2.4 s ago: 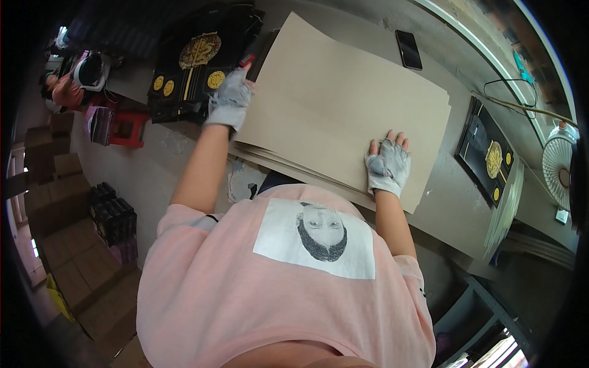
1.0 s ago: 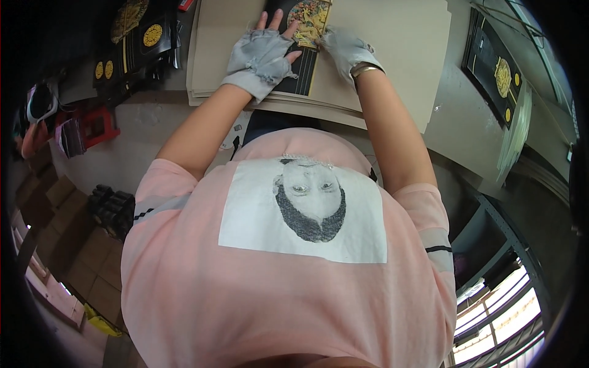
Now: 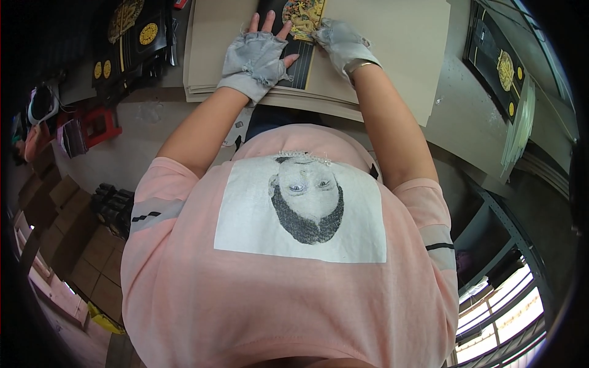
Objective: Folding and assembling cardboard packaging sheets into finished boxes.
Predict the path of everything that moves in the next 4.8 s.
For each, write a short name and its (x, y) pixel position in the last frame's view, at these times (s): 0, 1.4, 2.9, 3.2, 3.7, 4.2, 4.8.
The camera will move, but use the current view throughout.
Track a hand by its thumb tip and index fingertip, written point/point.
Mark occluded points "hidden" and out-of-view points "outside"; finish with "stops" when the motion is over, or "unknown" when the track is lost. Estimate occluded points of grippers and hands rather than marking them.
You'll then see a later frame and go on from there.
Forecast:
black and gold printed cardboard sheet: (341, 32) (340, 22) (337, 25) (324, 22) (321, 23) (307, 20) (298, 13)
left hand: (291, 55)/(288, 24) outside (258, 12)/(250, 12) (240, 16)/(226, 6) (243, 20)/(228, 10) (267, 36)/(254, 8) (271, 15)/(265, 1)
right hand: (313, 35)/(317, 34) (287, 80)/(299, 49) (355, 51)/(372, 43) (416, 67)/(428, 72) (416, 67)/(431, 67) (338, 58)/(354, 17) (306, 63)/(307, 35)

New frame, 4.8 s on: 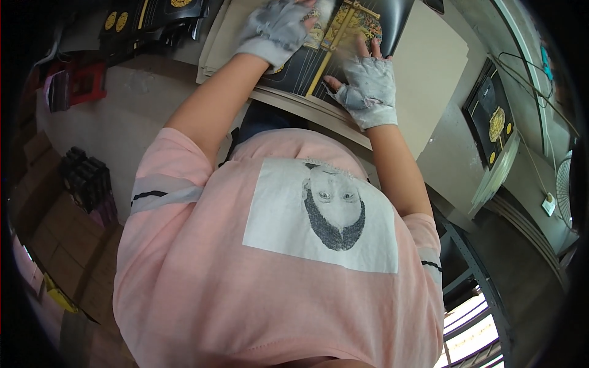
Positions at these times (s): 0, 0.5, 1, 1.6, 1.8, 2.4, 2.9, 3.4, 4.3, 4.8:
black and gold printed cardboard sheet: (339, 28) (342, 29) (340, 31) (335, 31) (335, 32) (333, 32) (331, 29) (332, 29) (325, 34) (331, 33)
left hand: (313, 20)/(310, 4) (329, 1)/outside outside/(331, 1) (321, 6)/outside (322, 6)/outside (318, 5)/outside (308, 64)/(322, 41) (300, 78)/(311, 52) (300, 96)/(304, 63) (299, 101)/(304, 67)
right hand: (330, 78)/(340, 51) (314, 83)/(333, 55) (314, 88)/(321, 62) (309, 90)/(316, 63) (310, 90)/(316, 63) (310, 91)/(315, 63) (309, 92)/(314, 65) (310, 90)/(314, 63) (344, 50)/(342, 22) outside

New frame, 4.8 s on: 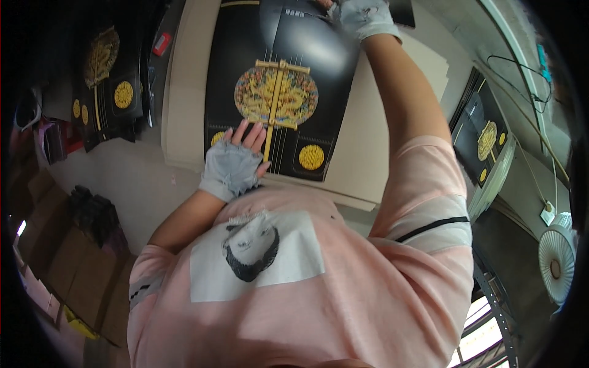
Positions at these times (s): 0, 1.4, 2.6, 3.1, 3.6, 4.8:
black and gold printed cardboard sheet: (278, 92) (278, 96) (274, 93) (278, 95) (115, 3) (105, 63)
black and gold printed cardboard sheet: hidden hidden hidden hidden (286, 108) (289, 95)
right hand: outside (277, 198)/(272, 156) (300, 187)/(305, 159) (323, 147)/(326, 139) (301, 95)/(302, 69) (364, 140)/(389, 129)

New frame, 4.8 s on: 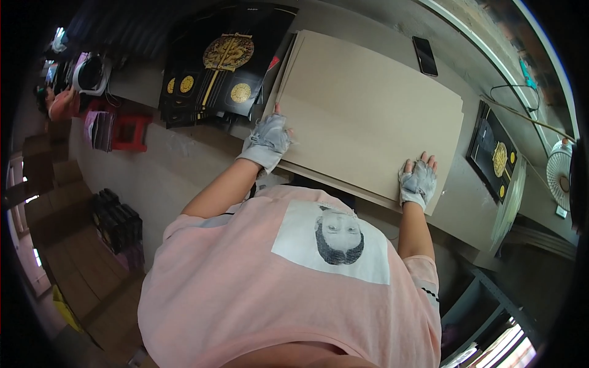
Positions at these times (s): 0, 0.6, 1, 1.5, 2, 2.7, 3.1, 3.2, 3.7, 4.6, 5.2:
black and gold printed cardboard sheet: (366, 115) (372, 119) (365, 111) (370, 115) (374, 121) (379, 127) (386, 131) (386, 130) (392, 135) (386, 141) (386, 142)
left hand: (289, 131)/(276, 102) (293, 101)/(280, 78) (289, 73)/(278, 67) (296, 71)/(284, 69) (295, 67)/(283, 64) (333, 75)/(330, 62) (361, 81)/(350, 60) (370, 84)/(356, 62) (378, 96)/(367, 75) (335, 181)/(346, 152) (335, 178)/(345, 152)
right hand: (409, 163)/(426, 154) (407, 162)/(424, 154) (405, 160)/(423, 151) (405, 161)/(423, 153) (405, 162)/(423, 154) (404, 161)/(422, 152) (405, 162)/(423, 153) (405, 162)/(423, 154) (367, 139)/(371, 138) (358, 134)/(361, 143) (359, 134)/(360, 140)

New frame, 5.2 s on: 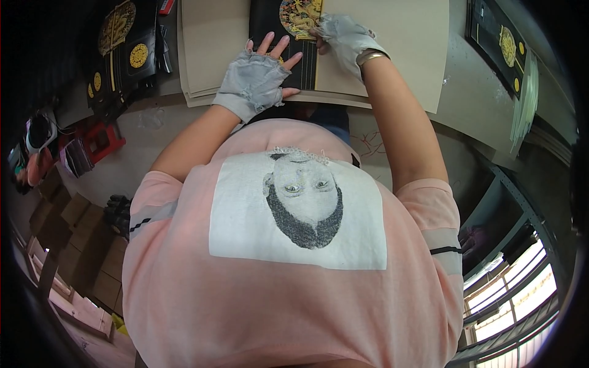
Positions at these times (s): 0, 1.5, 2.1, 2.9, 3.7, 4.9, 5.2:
black and gold printed cardboard sheet: (341, 26) (342, 19) (343, 9) (347, 9) stops
left hand: (293, 89)/(296, 55) (299, 86)/(301, 52) (241, 40)/(225, 18) (271, 37)/(250, 11) outside outside (294, 5)/outside
right hand: (307, 28)/(312, 34) (321, 30)/(329, 28) (299, 41)/(317, 12) (304, 42)/(318, 15) (302, 53)/(316, 25) stops

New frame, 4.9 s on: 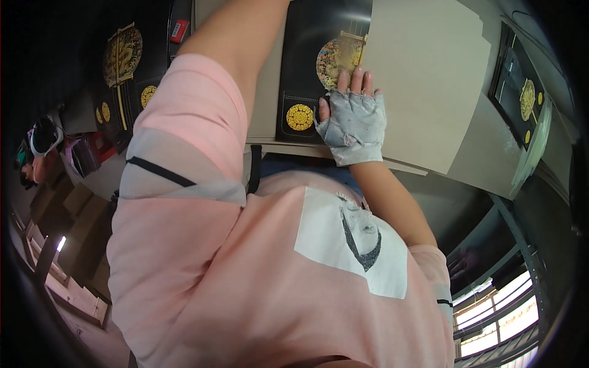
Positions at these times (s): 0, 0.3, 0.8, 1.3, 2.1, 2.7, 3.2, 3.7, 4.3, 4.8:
black and gold printed cardboard sheet: (377, 64) (380, 66) (381, 65) (385, 67) (362, 42) (358, 47) (362, 56) (344, 61) (332, 53) (335, 59)
left hand: outside (323, 50)/(306, 12) outside (305, 69)/(280, 34) (250, 26)/(254, 21) (240, 28)/(250, 27) (269, 54)/(268, 30) (291, 63)/(281, 34) (290, 70)/(279, 41) (296, 110)/(286, 57)
right hand: (327, 102)/(345, 72) (326, 103)/(346, 74) (325, 106)/(345, 75) (342, 99)/(363, 74) (443, 121)/(453, 126) (439, 107)/(448, 114) (437, 125)/(446, 123) (361, 118)/(392, 80) (334, 90)/(375, 52) (353, 86)/(397, 54)

